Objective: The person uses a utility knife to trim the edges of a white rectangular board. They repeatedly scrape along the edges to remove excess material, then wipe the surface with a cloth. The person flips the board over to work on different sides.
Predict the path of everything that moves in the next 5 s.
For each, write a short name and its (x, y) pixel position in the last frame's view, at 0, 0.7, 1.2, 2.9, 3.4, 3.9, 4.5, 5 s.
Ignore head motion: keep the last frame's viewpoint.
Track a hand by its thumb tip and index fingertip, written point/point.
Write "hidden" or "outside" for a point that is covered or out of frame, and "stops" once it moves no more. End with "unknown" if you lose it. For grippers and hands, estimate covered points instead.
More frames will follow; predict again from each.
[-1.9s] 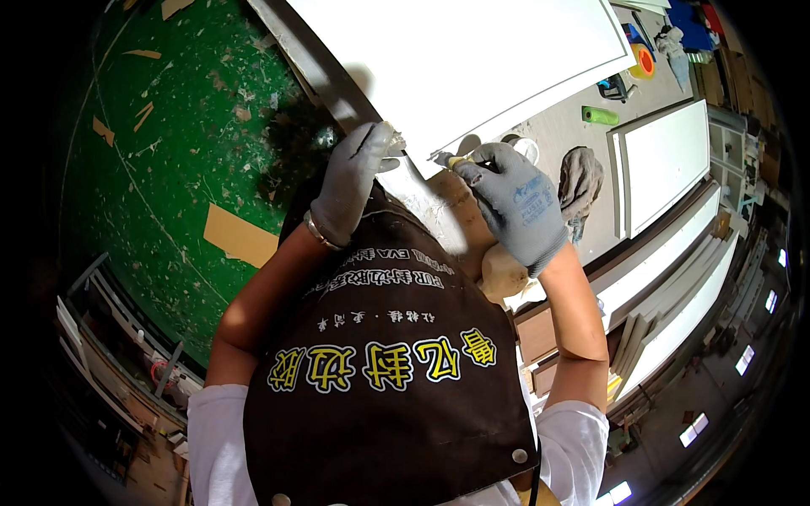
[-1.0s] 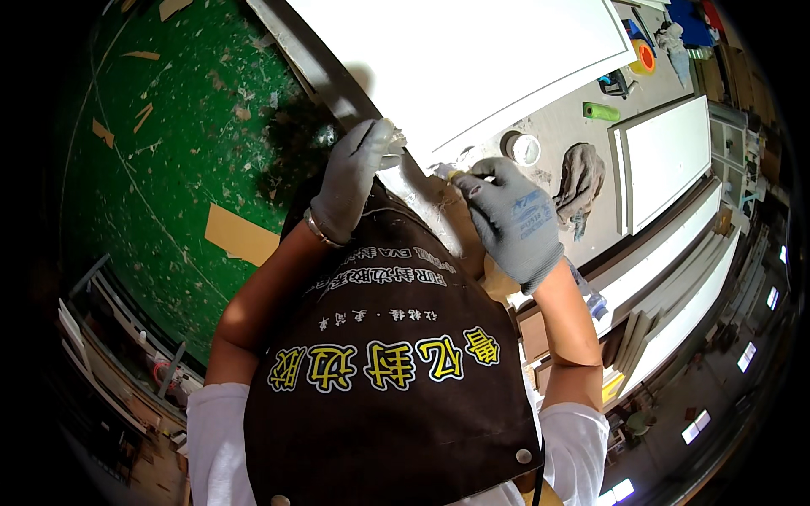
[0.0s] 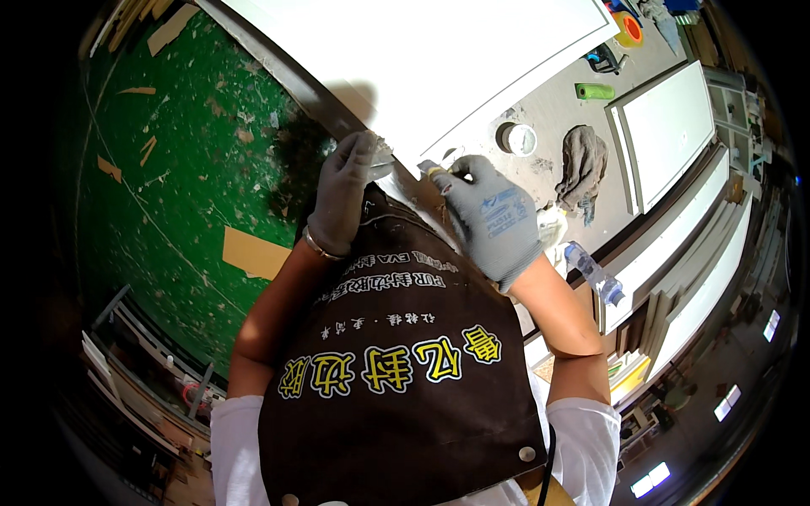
utility knife: (434, 171) (503, 184) stops
white cloth: (551, 228) (551, 228) (524, 254) (446, 337) (417, 277) (413, 231) (418, 237) (386, 247)
small white scraper piece: (381, 149) hidden hidden (344, 89) (350, 84) (347, 86) (349, 87) (354, 86)
left hand: (366, 136)/(382, 139) (331, 145)/(354, 145) (322, 132)/(339, 116) (335, 99)/(346, 84) (340, 73)/(353, 78) (330, 83)/(353, 83) (335, 89)/(356, 86) (344, 72)/(360, 80)
right hand: (454, 201)/(436, 173) (508, 207)/(517, 193) (537, 238)/(542, 235) (467, 259)/(471, 222) (466, 187)/(457, 166) (449, 185)/(432, 162) (462, 198)/(453, 187) (434, 176)/(426, 158)

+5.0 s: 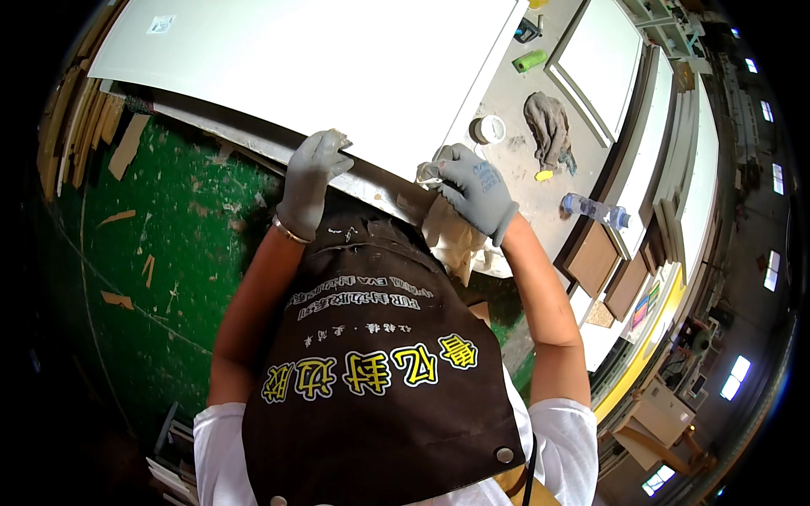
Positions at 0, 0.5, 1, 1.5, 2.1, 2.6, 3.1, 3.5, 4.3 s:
white cloth: (453, 235) (467, 232) (464, 231) (428, 255) (454, 232) (439, 234) (467, 186) (441, 213) (433, 211)
small white scraper piece: (342, 139) (337, 141) (348, 167) (401, 230) (418, 223) (373, 158) (377, 167) (349, 158) (354, 153)
left hand: (331, 131)/(343, 133) (327, 132)/(337, 133) (345, 169)/(352, 173) (401, 223)/(403, 228) (402, 215)/(413, 219) (363, 146)/(367, 151) (368, 151)/(377, 163) (333, 150)/(349, 151) (344, 147)/(352, 149)
right hand: (439, 187)/(426, 176) (483, 189)/(471, 181) (481, 198)/(464, 181) (418, 246)/(422, 232) (483, 201)/(468, 201) (443, 194)/(440, 178) (437, 193)/(440, 182) (460, 208)/(467, 198) (438, 191)/(444, 185)

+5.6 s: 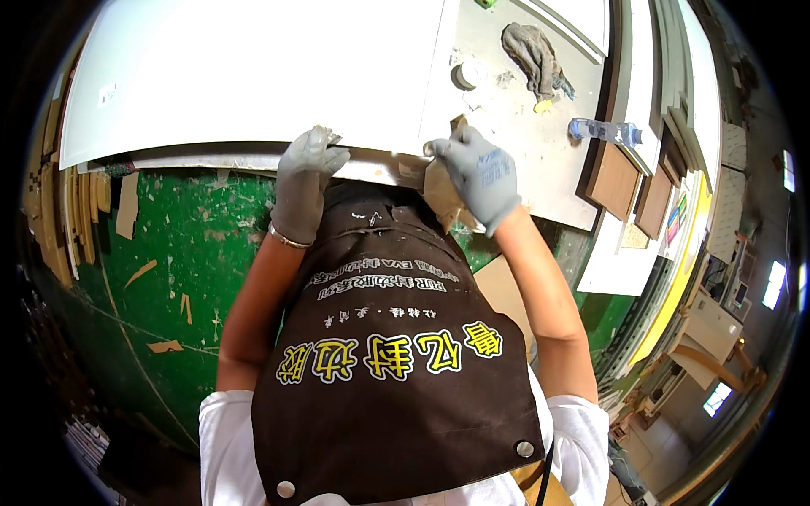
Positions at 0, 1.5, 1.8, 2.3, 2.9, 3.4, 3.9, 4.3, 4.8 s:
left hand: (339, 150)/(333, 133) (327, 144)/(333, 131) (330, 141)/(329, 124) (331, 142)/(333, 133) (322, 136)/(330, 127) (323, 136)/(332, 132) (318, 133)/(332, 130) (316, 133)/(329, 132) (339, 146)/(330, 129)
right hand: (447, 159)/(435, 155) (456, 147)/(430, 140) (447, 150)/(418, 147) (429, 153)/(410, 150) (467, 148)/(446, 141) (453, 155)/(435, 148) (447, 174)/(432, 168) (437, 156)/(434, 147) (422, 142)/(429, 137)

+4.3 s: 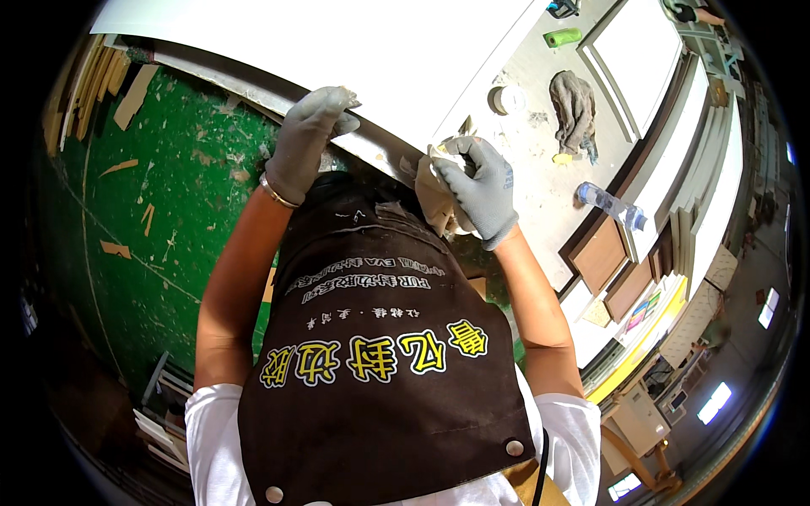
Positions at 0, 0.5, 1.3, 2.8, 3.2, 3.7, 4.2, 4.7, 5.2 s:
left hand: (338, 93)/(352, 97) (355, 114)/(354, 95) (348, 102)/(356, 102) (344, 99)/(353, 94) (342, 96)/(353, 96) (347, 102)/(351, 100) (347, 101)/(350, 108) (337, 92)/(350, 93) (341, 98)/(349, 101)
right hand: (445, 163)/(447, 154) (437, 144)/(446, 142) (480, 168)/(482, 168) (438, 171)/(434, 153) (459, 187)/(460, 169) (443, 178)/(438, 157) (441, 187)/(434, 161) (449, 198)/(446, 182) (435, 178)/(433, 162)

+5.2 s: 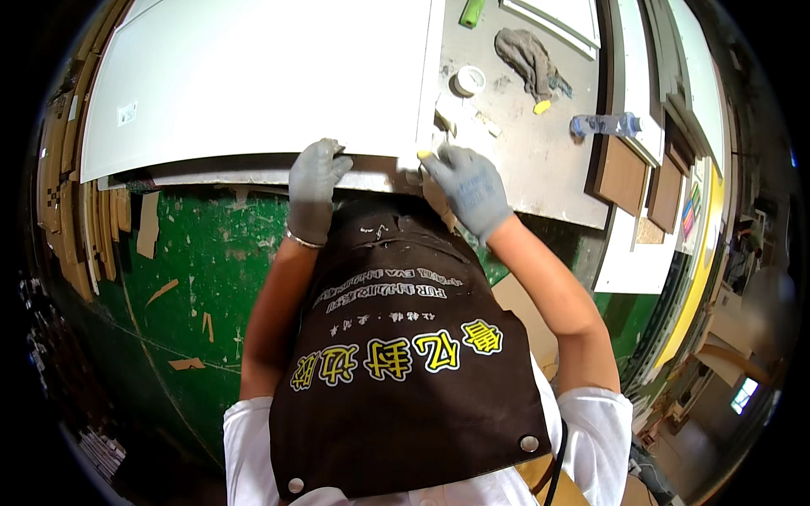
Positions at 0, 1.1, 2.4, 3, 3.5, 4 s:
white cloth: (435, 190) (341, 229) (142, 214) (113, 205) (108, 203) (113, 175)
small white scraper piece: (337, 147) (316, 237) (127, 240) (112, 184) hidden hidden
left hand: (328, 146)/(336, 145) (302, 228)/(323, 219) (122, 239)/(123, 237) (106, 177)/(117, 181) (111, 155)/(118, 167) (112, 155)/(117, 167)
right hand: (437, 174)/(428, 161) (338, 213)/(331, 207) (120, 200)/(128, 191) (116, 188)/(109, 180) (112, 189)/(106, 177) (111, 186)/(114, 180)

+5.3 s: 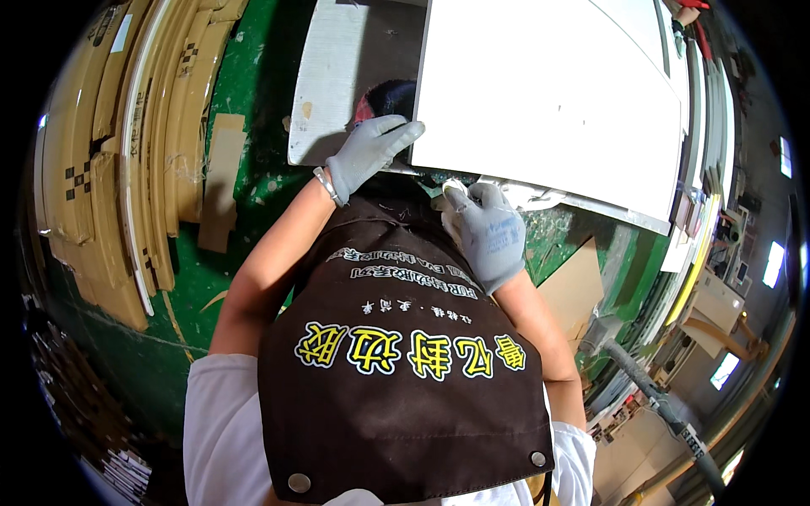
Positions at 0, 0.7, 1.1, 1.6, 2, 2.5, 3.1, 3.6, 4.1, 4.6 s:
white cloth: (451, 209) (495, 194) (430, 184) (507, 196) (511, 196) (509, 198) (403, 186) (496, 192) (494, 191) (445, 204)
left hand: (421, 125)/(409, 146) (418, 111)/(413, 129) (419, 120)/(409, 139) (420, 120)/(409, 138) (419, 122)/(403, 143) (419, 126)/(405, 147) (419, 124)/(403, 145) (369, 123)/(379, 137) (378, 122)/(387, 130) (411, 131)/(408, 159)
right hand: (464, 210)/(450, 188) (406, 158)/(410, 150) (441, 212)/(423, 185) (437, 182)/(421, 152) (442, 197)/(432, 154) (433, 196)/(421, 152) (411, 212)/(396, 192) (406, 159)/(403, 147) (421, 175)/(407, 153) (453, 185)/(456, 165)

